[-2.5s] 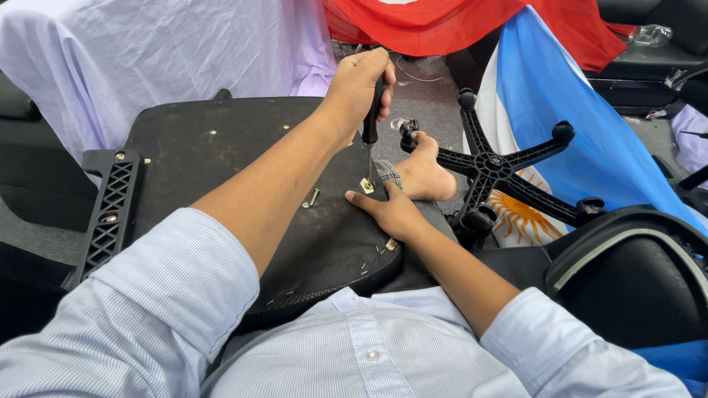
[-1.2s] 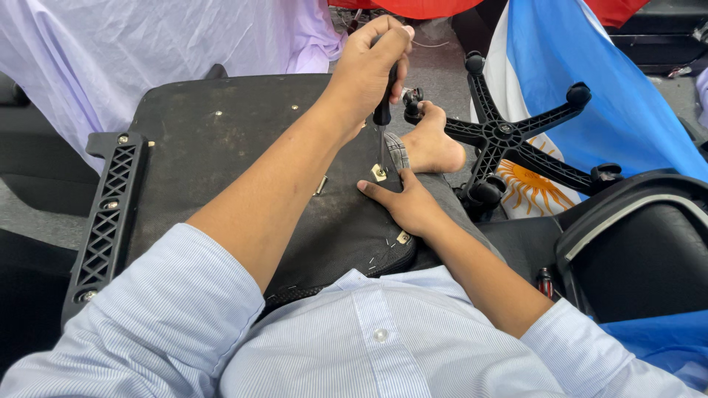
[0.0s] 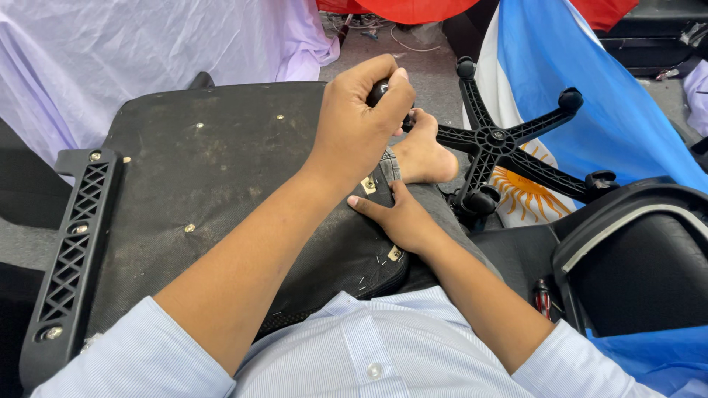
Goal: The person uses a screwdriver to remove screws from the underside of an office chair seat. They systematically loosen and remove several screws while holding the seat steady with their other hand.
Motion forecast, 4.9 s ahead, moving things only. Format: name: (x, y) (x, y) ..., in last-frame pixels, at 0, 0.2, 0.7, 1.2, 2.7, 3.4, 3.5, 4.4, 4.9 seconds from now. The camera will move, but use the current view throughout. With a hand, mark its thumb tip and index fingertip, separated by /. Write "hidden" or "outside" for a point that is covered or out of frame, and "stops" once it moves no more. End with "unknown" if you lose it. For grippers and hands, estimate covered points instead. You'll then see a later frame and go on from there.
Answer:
black-handled screwdriver: (377, 97) (361, 105) (377, 126) (389, 141) (356, 116) (354, 122) (357, 121) (370, 131) (379, 129)
left hand: (403, 78)/(396, 108) (381, 56)/(379, 89) (389, 53)/(404, 67) (411, 90)/(418, 113) (362, 39)/(350, 68) (378, 39)/(365, 81) (361, 41)/(369, 75) (414, 50)/(395, 91) (409, 57)/(390, 81)

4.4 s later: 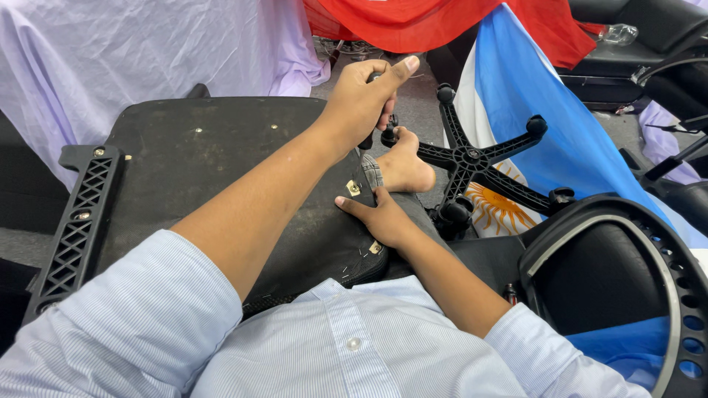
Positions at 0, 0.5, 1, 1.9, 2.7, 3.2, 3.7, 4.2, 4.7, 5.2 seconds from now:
left hand: (408, 65)/(391, 100) (404, 71)/(387, 91) (393, 58)/(391, 94) (395, 57)/(393, 76) (411, 72)/(393, 86) (389, 55)/(397, 92) (407, 76)/(393, 93) (362, 44)/(374, 79) (370, 62)/(368, 85) (369, 52)/(371, 88)

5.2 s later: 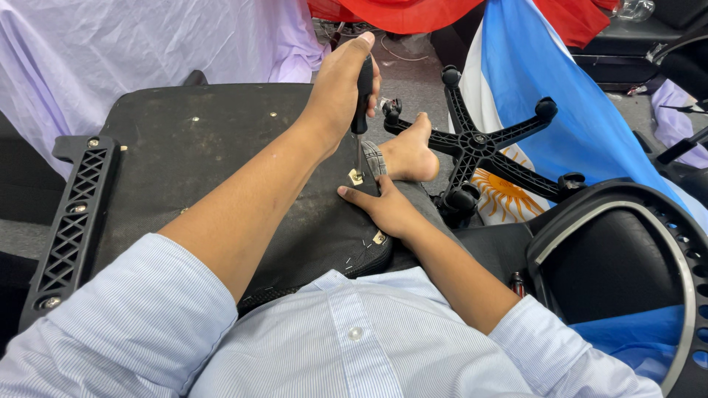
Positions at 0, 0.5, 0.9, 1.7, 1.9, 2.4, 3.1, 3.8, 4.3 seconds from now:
black office chair seat: (227, 191) (226, 190) (227, 191) (225, 192) (227, 192) (227, 194) (225, 194) (221, 187) (219, 165)
left hand: (368, 34)/(370, 73) (369, 32)/(367, 64) (383, 37)/(371, 69) (365, 32)/(354, 58) (360, 42)/(349, 58) (361, 31)/(371, 64) (376, 40)/(363, 63) (373, 32)/(364, 69) (357, 13)/(356, 51)
right hand: (342, 190)/(365, 183) (342, 191)/(368, 182) (343, 189)/(365, 182) (343, 191)/(368, 182) (343, 191)/(365, 182) (343, 192)/(366, 183) (343, 187)/(341, 201) (353, 187)/(348, 187) (357, 185)/(355, 181)

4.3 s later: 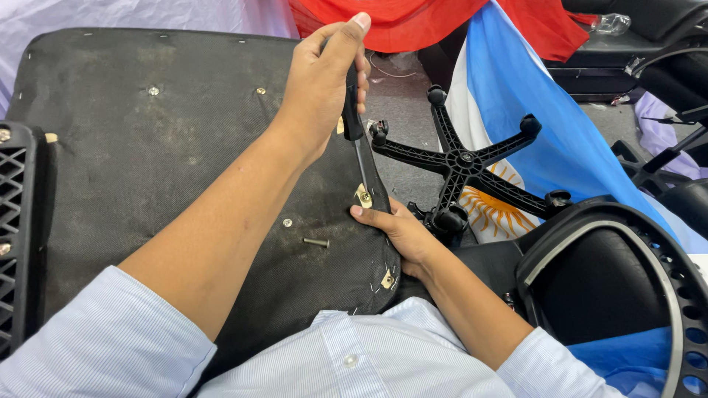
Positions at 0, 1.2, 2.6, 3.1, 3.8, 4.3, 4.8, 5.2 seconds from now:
black-handled screwdriver: (353, 122) (393, 144) (426, 118) (465, 123) (466, 131) (471, 131) (473, 131) (465, 134)
black office chair seat: (197, 186) (245, 221) (248, 211) stops
long silver screw: (316, 242) (316, 242) (316, 242) (316, 242) (316, 242) (388, 304) (391, 301) hidden
left hand: (363, 19)/(358, 63) (416, 53)/(406, 99) (455, 115)/(440, 68) (383, 292)/(409, 247) (401, 291)/(401, 279) (376, 325)/(419, 272) (361, 330)/(382, 303) (401, 222)/(399, 218)
right hand: (355, 210)/(352, 204) (397, 234)/(392, 238) (455, 53)/(422, 66) (534, 33)/(474, 82) (552, 33)/(484, 103) (548, 48)/(494, 104) (567, 49)/(499, 107) (536, 47)/(484, 106)

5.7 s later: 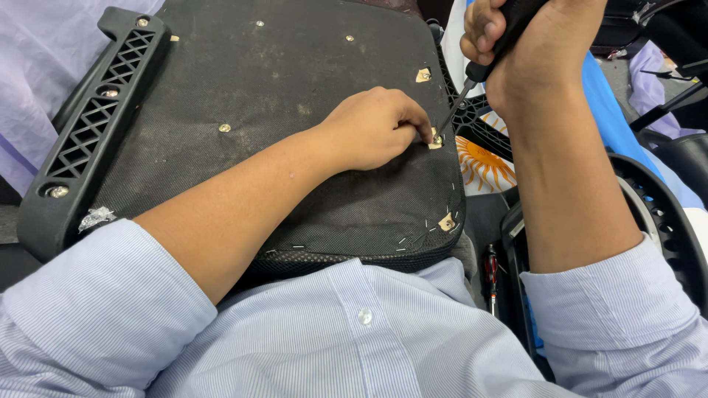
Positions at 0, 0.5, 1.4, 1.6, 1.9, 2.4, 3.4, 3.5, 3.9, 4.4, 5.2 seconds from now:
black-handled screwdriver: (489, 59) (498, 58) (498, 60) (500, 63) (498, 62) (502, 66) (492, 67) (490, 69) (487, 53) (491, 53) (499, 66)
left hand: (407, 131)/(428, 134) (410, 135)/(430, 143) (412, 138)/(425, 149) (409, 135)/(421, 143) (404, 121)/(404, 125) (408, 144)/(398, 130) (410, 144)/(407, 128) (410, 144)/(407, 127) (410, 146)/(409, 128) (414, 144)/(409, 132) (407, 143)/(401, 132)
right hand: outside/(518, 30) outside/(531, 28) outside outside outside outside outside outside outside outside outside

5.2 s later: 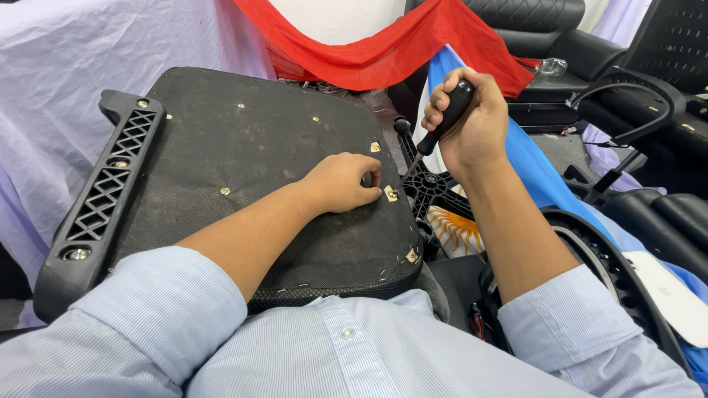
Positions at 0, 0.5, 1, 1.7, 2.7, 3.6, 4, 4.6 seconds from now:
left hand: (376, 195)/(371, 186) (372, 190)/(365, 184) (370, 174)/(368, 179) (370, 181)/(367, 179) (373, 169)/(371, 177) (371, 172)/(370, 177) (372, 169)/(374, 172) (371, 175)/(370, 179)
right hand: (473, 64)/(453, 88) (467, 62)/(457, 81) (482, 77)/(470, 77) (466, 65)/(460, 78) (464, 67)/(450, 88) (475, 69)/(462, 85) (480, 70)/(461, 88) (491, 78)/(467, 94)

